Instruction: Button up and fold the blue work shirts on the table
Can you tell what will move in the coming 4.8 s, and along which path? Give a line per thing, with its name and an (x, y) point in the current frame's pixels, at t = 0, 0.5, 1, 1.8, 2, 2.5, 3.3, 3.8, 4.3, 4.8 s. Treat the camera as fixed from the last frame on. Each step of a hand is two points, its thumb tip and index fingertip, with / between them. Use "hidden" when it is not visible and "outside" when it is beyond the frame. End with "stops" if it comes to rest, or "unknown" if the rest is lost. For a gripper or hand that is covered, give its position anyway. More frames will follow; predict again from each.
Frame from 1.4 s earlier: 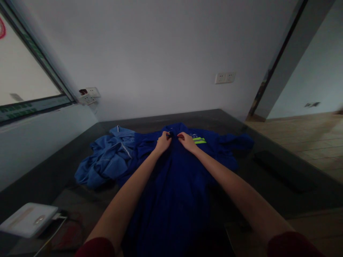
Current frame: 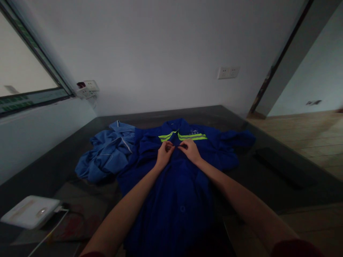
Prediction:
left hand: (174, 147)/(172, 144) (175, 150)/(175, 152) (176, 151)/(174, 151) (175, 151)/(175, 151) (174, 149)/(175, 151) (175, 149)/(174, 151) (174, 149)/(173, 153) (173, 147)/(174, 151) (173, 149)/(176, 146) (174, 148)/(176, 147)

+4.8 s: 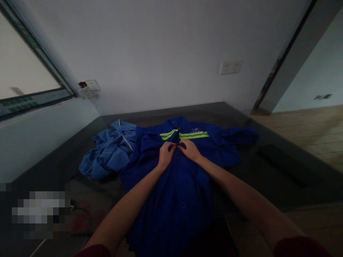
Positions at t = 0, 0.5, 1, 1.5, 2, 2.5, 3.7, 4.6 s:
dark blue work shirt with neon stripes: (178, 173) (177, 173) (177, 171) (177, 161) (177, 161) (180, 162) (186, 160) (185, 158)
left hand: (175, 146)/(177, 146) (176, 146)/(178, 146) (184, 161)/(181, 159) (169, 143)/(169, 145) (168, 144)/(166, 145) (172, 149)/(170, 148) (167, 158)/(169, 149) (170, 145)/(169, 147)
right hand: (178, 146)/(179, 146) (187, 137)/(188, 140) (193, 127)/(196, 130) (207, 153)/(207, 156) (206, 146)/(203, 143) (234, 146)/(229, 133) (239, 179)/(233, 171) (181, 146)/(176, 145)

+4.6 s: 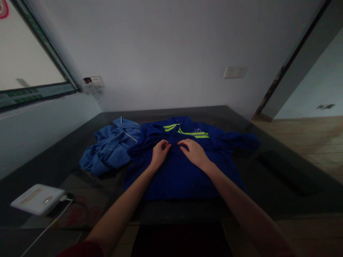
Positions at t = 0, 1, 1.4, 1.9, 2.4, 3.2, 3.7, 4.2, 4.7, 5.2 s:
left hand: (171, 145)/(170, 147) (170, 150)/(172, 150) (172, 152)/(173, 151) (172, 149)/(172, 153) (172, 150)/(172, 153) (171, 151)/(171, 152) (171, 150)/(173, 152) (172, 150)/(173, 152) (171, 151)/(171, 155) (170, 149)/(169, 146)
right hand: (182, 147)/(177, 145) (177, 153)/(180, 150) (177, 153)/(179, 151) (175, 155)/(176, 152) (178, 147)/(179, 149) (174, 149)/(175, 151) (174, 150)/(175, 149) (176, 148)/(175, 149) (175, 151)/(173, 151) (180, 144)/(178, 145)

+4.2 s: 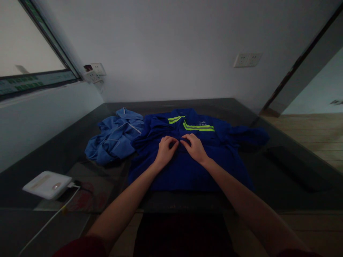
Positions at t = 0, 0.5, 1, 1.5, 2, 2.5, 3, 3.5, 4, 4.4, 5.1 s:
left hand: (177, 143)/(178, 144) (176, 143)/(176, 147) (175, 141)/(174, 138) (180, 146)/(176, 148) (179, 149)/(179, 151) (177, 146)/(181, 145) (181, 145)/(181, 148) (182, 145)/(182, 147) (184, 150)/(180, 150) (185, 155)/(180, 155) (181, 147)/(181, 148)
right hand: (182, 141)/(181, 141) (180, 143)/(178, 143) (186, 137)/(184, 137) (199, 127)/(199, 128) (202, 130)/(199, 123) (189, 144)/(180, 138) (187, 146)/(186, 146) (185, 144)/(185, 146) (184, 146)/(184, 147) (181, 150)/(182, 151) (185, 143)/(184, 145)

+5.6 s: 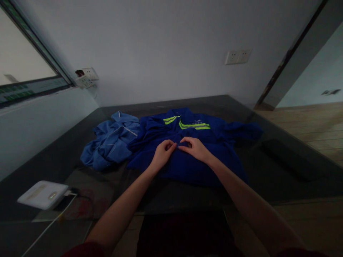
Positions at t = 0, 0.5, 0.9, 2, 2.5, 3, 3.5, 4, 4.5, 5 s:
left hand: (176, 144)/(174, 150) (178, 147)/(177, 150) (176, 145)/(175, 150) (181, 149)/(180, 147) (176, 147)/(178, 146) (176, 147)/(179, 145) (179, 146)/(179, 147) (178, 147)/(176, 147) (175, 142)/(174, 140) (177, 146)/(176, 145)
right hand: (178, 147)/(179, 145) (182, 143)/(183, 146) (178, 144)/(180, 147) (181, 144)/(182, 149) (180, 145)/(182, 149) (181, 143)/(182, 147) (197, 127)/(196, 131) (185, 139)/(180, 134) (179, 148)/(180, 147) (182, 142)/(182, 144)

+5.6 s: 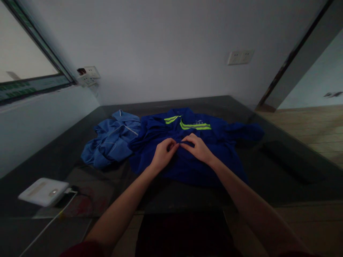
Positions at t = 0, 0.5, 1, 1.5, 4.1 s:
dark blue work shirt with neon stripes: (186, 147) (187, 147) (186, 147) (186, 147) (157, 112)
left hand: (178, 145)/(176, 148) (178, 146)/(176, 150) (178, 145)/(176, 150) (180, 146)/(179, 139) outside
right hand: (181, 144)/(180, 145) (182, 143)/(183, 145) (180, 144)/(180, 147) (181, 143)/(181, 146) (218, 139)/(215, 142)

